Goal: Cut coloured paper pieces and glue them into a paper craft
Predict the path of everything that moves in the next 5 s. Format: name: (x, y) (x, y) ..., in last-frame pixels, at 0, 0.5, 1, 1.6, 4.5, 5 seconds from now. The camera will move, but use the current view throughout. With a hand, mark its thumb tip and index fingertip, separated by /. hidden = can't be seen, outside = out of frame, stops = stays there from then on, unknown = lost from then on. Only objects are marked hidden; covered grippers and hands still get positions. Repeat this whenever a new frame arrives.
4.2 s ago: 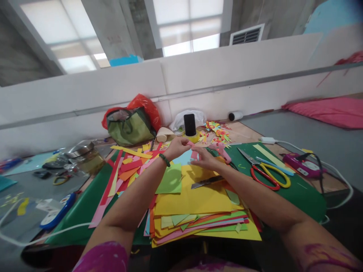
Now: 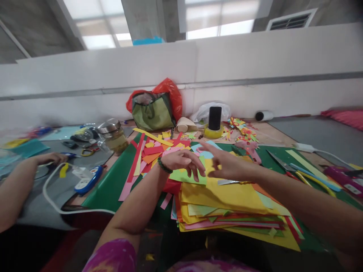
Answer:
small yellow paper strip: hidden hidden (184, 150) (193, 140) (201, 157) (201, 162)
left hand: (189, 162)/(201, 172) (182, 146)/(177, 150) (178, 150)/(179, 153) (191, 145)/(191, 149) (202, 158)/(200, 159) (202, 163)/(192, 165)
right hand: (205, 171)/(195, 149) (218, 174)/(224, 173) (211, 155)/(211, 159) (211, 149)/(209, 158) unknown

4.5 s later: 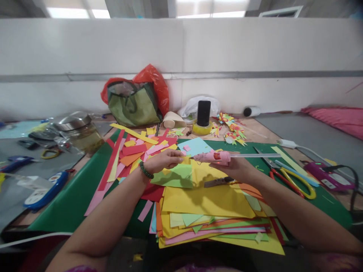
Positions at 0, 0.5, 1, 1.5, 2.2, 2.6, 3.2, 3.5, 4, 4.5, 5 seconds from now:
pink hot glue gun: hidden hidden (206, 167) (205, 164) (232, 135) (227, 142) stops
small yellow paper strip: (186, 159) (185, 165) (184, 172) (184, 172) (182, 172) (184, 153) (188, 153) (190, 153) (193, 158) stops
left hand: (187, 161)/(185, 161) (186, 166)/(176, 169) (183, 176)/(176, 175) (183, 175)/(176, 174) (184, 173)/(175, 172) (184, 157)/(179, 158) (190, 158)/(186, 160) (190, 156)/(187, 159) (191, 163)/(189, 167) (192, 165)/(190, 170) (197, 165)/(191, 168)

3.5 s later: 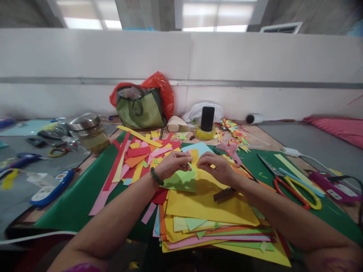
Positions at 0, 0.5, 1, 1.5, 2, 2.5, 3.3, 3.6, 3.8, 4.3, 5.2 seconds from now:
small yellow paper strip: (195, 157) (198, 162) (198, 164) (198, 163) (198, 163) (198, 164) (148, 132) (188, 155) (189, 161) stops
small yellow paper strip: hidden hidden hidden hidden hidden hidden hidden hidden (176, 152) (174, 147) (190, 175)
left hand: (196, 160)/(192, 163) (196, 167)/(194, 171) (196, 169)/(195, 174) (202, 169)/(196, 171) (201, 169)/(196, 174) (202, 169)/(197, 170) (150, 134)/(149, 136) (187, 151)/(184, 154) (180, 156)/(174, 154) (174, 150)/(168, 155) (188, 180)/(181, 178)
right hand: (199, 165)/(197, 168) (199, 161)/(204, 163) (199, 163)/(205, 161) (200, 161)/(207, 160) (198, 164)/(204, 158) (200, 160)/(203, 154) (225, 215)/(229, 213) (214, 208)/(220, 208) (212, 205)/(208, 204) (208, 187)/(208, 188) unknown

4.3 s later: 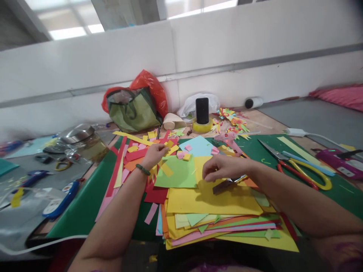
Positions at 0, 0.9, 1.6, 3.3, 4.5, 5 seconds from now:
pink hot glue gun: (229, 140) hidden (205, 163) (217, 138) stops
small yellow paper strip: (169, 145) (188, 171) (187, 169) (187, 168) (196, 155) (198, 157)
left hand: (170, 148)/(165, 155) (187, 176)/(179, 176) (185, 176)/(179, 176) (186, 169)/(180, 168) (197, 156)/(192, 158) (198, 162)/(196, 166)

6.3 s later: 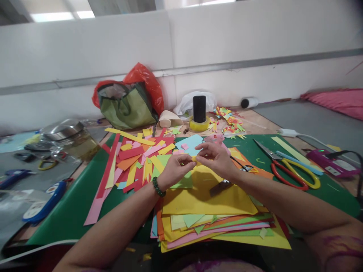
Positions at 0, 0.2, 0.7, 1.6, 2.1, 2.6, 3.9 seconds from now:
small yellow paper strip: (196, 160) (195, 160) (170, 143) (176, 158) stops
small yellow paper strip: hidden hidden hidden (167, 148) (178, 147) (173, 149) (182, 156)
left hand: (199, 163)/(194, 168) (200, 166)/(195, 169) (174, 146)/(168, 149) (162, 150)/(161, 151) (173, 147)/(170, 152) (169, 147)/(166, 152) (189, 165)/(181, 171)
right hand: (195, 158)/(195, 150) (195, 160)/(196, 150) (201, 151)/(201, 142) (201, 155)/(200, 156) (213, 152)/(228, 158) (216, 151)/(232, 158) (206, 158)/(216, 161)

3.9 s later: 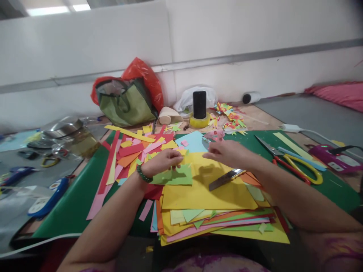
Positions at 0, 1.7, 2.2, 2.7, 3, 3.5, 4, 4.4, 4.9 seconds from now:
pink hot glue gun: (216, 136) (198, 159) (199, 163) (198, 159) (200, 158) (222, 128) (223, 133) stops
small yellow paper strip: (181, 153) (183, 166) (184, 169) (183, 166) (184, 172) (175, 156) (179, 148) (191, 151) (194, 153)
left hand: (189, 161)/(180, 167) (182, 173)/(173, 172) (182, 173)/(174, 172) (182, 173)/(173, 172) (181, 173)/(174, 173) (182, 155)/(176, 160) (183, 151)/(177, 151) (194, 155)/(190, 159) (194, 156)/(195, 162)
right hand: (206, 155)/(215, 157) (200, 172)/(207, 173) (200, 174)/(211, 176) (201, 172)/(205, 172) (205, 171)/(204, 169) (214, 137)/(227, 145) (215, 148)/(225, 152) (197, 160)/(192, 162) (193, 152)/(201, 153)

